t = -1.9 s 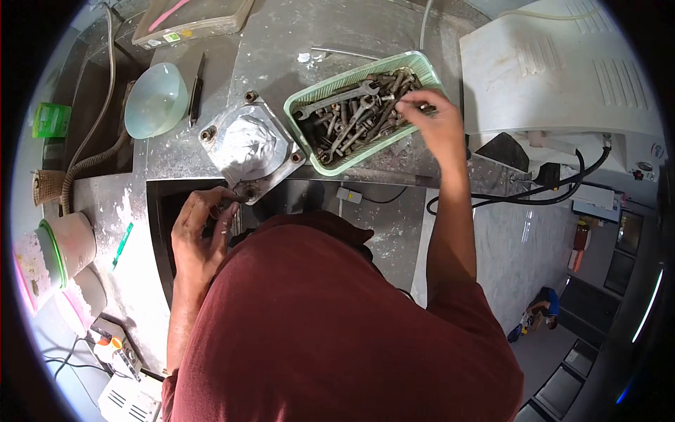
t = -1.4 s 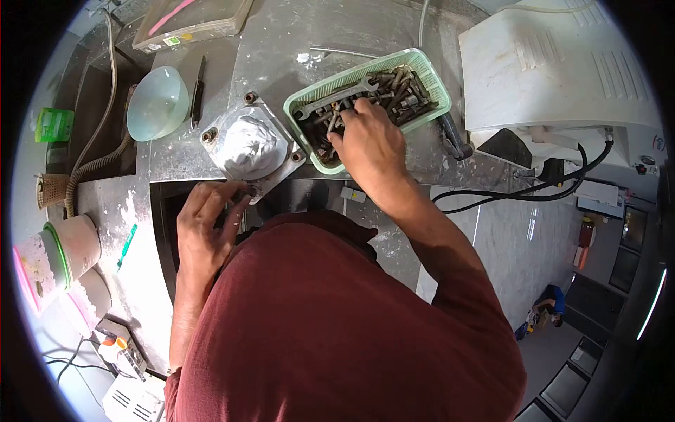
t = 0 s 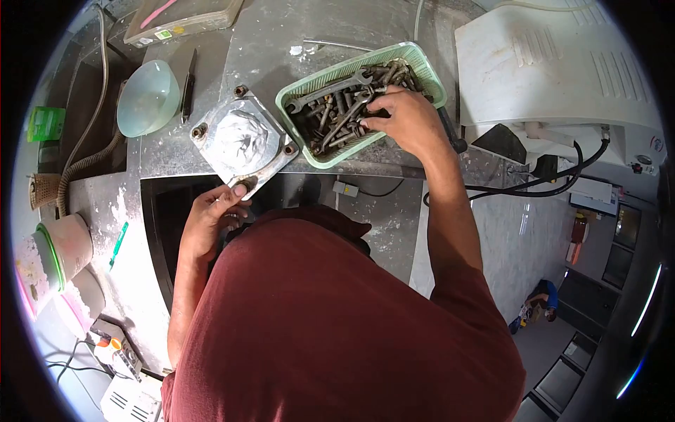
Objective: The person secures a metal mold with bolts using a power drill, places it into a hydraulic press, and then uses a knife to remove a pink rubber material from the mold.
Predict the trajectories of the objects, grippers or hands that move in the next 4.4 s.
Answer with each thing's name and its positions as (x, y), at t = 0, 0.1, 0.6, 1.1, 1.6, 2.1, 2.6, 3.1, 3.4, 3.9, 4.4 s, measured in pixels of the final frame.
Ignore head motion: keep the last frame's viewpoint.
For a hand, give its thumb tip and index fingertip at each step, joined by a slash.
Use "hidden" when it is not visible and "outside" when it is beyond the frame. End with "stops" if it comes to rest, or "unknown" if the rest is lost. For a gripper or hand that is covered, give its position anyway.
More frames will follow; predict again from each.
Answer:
square metal mold: (244, 142) (243, 142) (243, 141) (243, 141) (245, 139) (249, 155) (285, 258) (309, 368) (302, 410) outside outside
small metal nuts: hidden hidden (419, 89) (403, 102) (385, 116) (364, 184) (338, 262) (293, 389) (284, 415) hidden hidden
left hand: (241, 190)/(246, 199) (241, 188)/(247, 195) (228, 184)/(241, 189) (195, 170)/(210, 176) (224, 117)/(221, 130) (248, 138)/(225, 110) (278, 292)/(257, 242) (317, 377)/(276, 376) (314, 413)/outside outside outside
right hand: (367, 119)/(375, 106) (372, 118)/(378, 107) (408, 92)/(402, 83) (367, 119)/(374, 113) (399, 105)/(385, 103) (363, 134)/(353, 133) (337, 256)/(329, 246) (296, 377)/(293, 371) (289, 418)/(290, 414) outside outside

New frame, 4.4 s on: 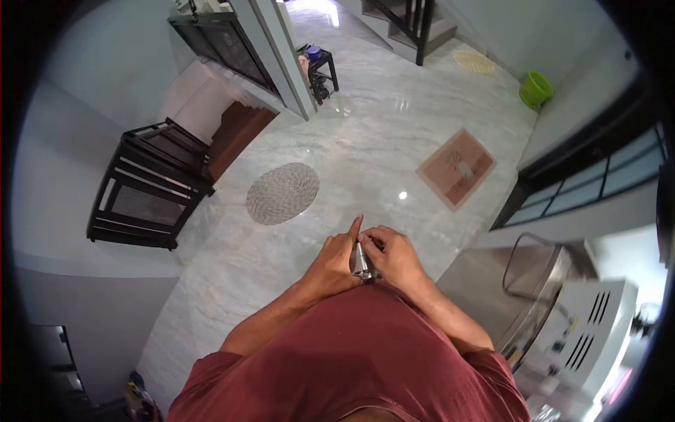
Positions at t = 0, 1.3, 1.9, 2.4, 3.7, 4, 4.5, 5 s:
square metal mold: (363, 263) (367, 7) outside outside stops
left hand: (369, 274)/(358, 217) (367, 9)/outside outside outside outside stops
right hand: (364, 239)/(364, 236) (360, 1)/(363, 5) outside outside outside outside stops

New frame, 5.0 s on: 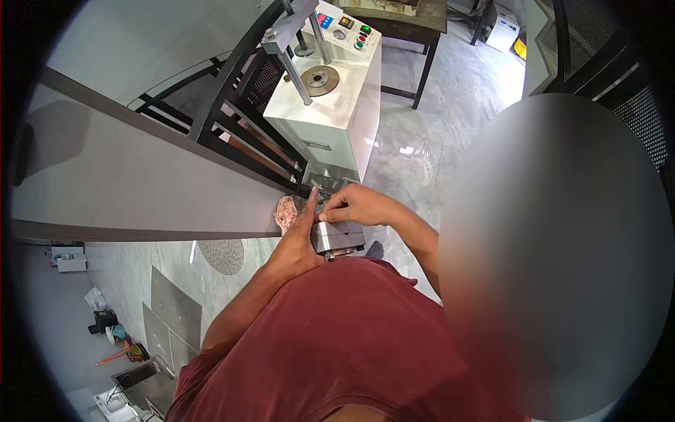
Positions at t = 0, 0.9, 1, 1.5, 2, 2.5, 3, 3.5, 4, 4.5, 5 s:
square metal mold: (339, 237) (338, 241) (337, 241) (338, 242) (338, 242) (337, 243) (329, 246) (327, 237) (327, 237) (313, 247) (299, 267)
left hand: (337, 259)/(311, 189) (338, 260)/(311, 193) (339, 262)/(311, 193) (338, 266)/(310, 197) (340, 264)/(310, 197) (337, 265)/(310, 197) (338, 264)/(310, 198) (335, 257)/(304, 192) (333, 259)/(299, 191) (316, 248)/(308, 216) (291, 266)/(289, 245)
right hand: (323, 220)/(326, 217) (318, 222)/(324, 222) (320, 219)/(324, 219) (322, 222)/(321, 224) (325, 220)/(323, 223) (327, 223)/(331, 226) (326, 235)/(324, 225) (331, 266)/(317, 221) (339, 260)/(313, 220) (323, 244)/(314, 217) (332, 153)/(326, 155)

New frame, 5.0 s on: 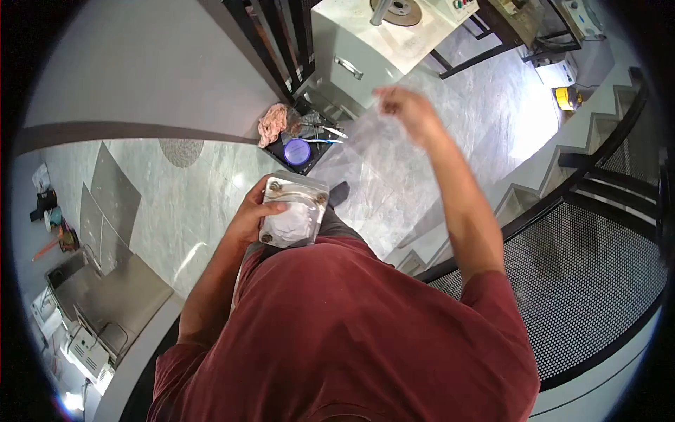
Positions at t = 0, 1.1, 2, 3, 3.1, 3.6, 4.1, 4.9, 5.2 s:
square metal mold: (292, 212) (233, 269) (261, 308) (232, 333) (220, 337) (188, 335) (256, 309) (349, 287) (343, 287)
teal cordless power drill: hidden hidden (280, 160) (218, 330) (214, 382) (266, 362) (338, 333) (387, 313) (384, 321)
left hand: (285, 210)/(286, 179) (214, 259)/(227, 254) (261, 311)/(252, 302) (232, 338)/(217, 324) (220, 341)/(207, 327) (196, 341)/(162, 320) (267, 316)/(235, 287) (354, 301)/(337, 265) (340, 301)/(327, 267)
right hand: (387, 96)/(375, 93) (317, 140)/(312, 145) (286, 183)/(287, 187) (239, 348)/(231, 316) (252, 419)/(210, 376) (258, 376)/(257, 366) (315, 334)/(314, 328) (363, 322)/(370, 310) (373, 325)/(379, 303)

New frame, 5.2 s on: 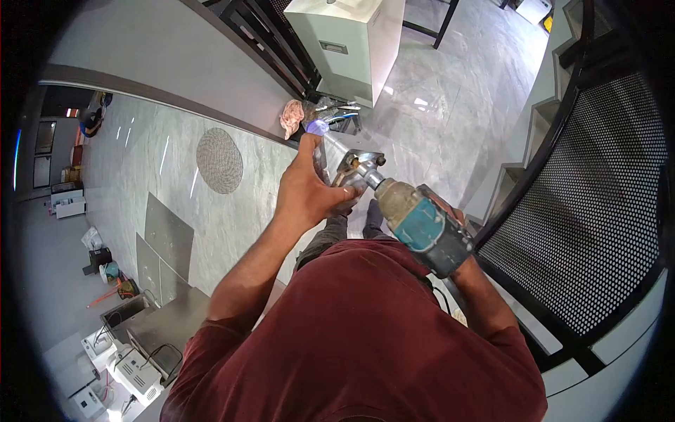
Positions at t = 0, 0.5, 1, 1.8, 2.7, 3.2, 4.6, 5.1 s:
square metal mold: (349, 169) (311, 185) (281, 179) (305, 122) (312, 122) stops
teal cordless power drill: (422, 224) (411, 214) (405, 188) (403, 144) (388, 149) (377, 154) stops
left hand: (352, 190)/(323, 146) (319, 192)/(292, 163) (289, 183)/(264, 165) (311, 130)/(284, 119) (318, 132)/(295, 116) (321, 124)/(309, 106) (320, 128)/(303, 100) (320, 128)/(303, 101)
right hand: (408, 230)/(409, 201) (391, 236)/(385, 209) (386, 198)/(392, 192) (391, 145)/(398, 143) (368, 138)/(369, 133) (336, 136)/(336, 130) (313, 106)/(316, 103) (312, 106)/(313, 103)

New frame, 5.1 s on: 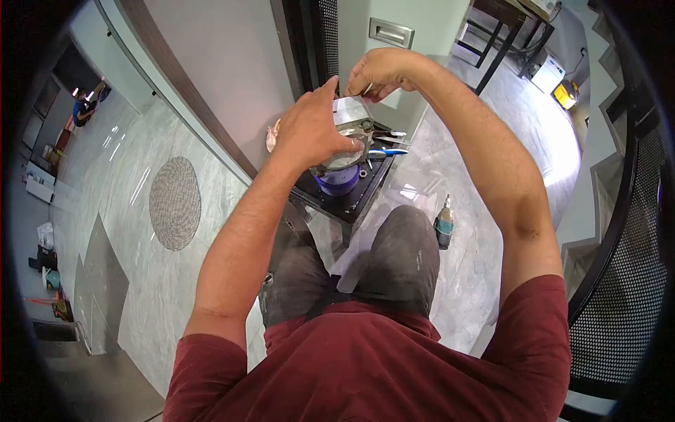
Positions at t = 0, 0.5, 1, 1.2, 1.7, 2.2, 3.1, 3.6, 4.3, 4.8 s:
teal cordless power drill: (444, 225) (444, 225) (444, 225) (444, 225) (444, 225) (448, 216) (457, 218) (425, 207) (407, 187) (414, 182)
left hand: (355, 145)/(332, 79) (354, 145)/(338, 85) (354, 146)/(342, 92) (355, 145)/(342, 94) (347, 153)/(352, 95) (347, 152)/(353, 95) (347, 152)/(351, 95) (348, 155)/(353, 96) (347, 153)/(352, 95) (345, 154)/(347, 99)
right hand: (348, 95)/(348, 95) (350, 92)/(355, 97) (351, 93)/(351, 101) (352, 92)/(355, 101) (433, 275)/(445, 267) (434, 222)/(442, 219) (419, 213)/(413, 192) (395, 204)/(394, 184) (388, 204)/(393, 182) (392, 199)/(397, 176)

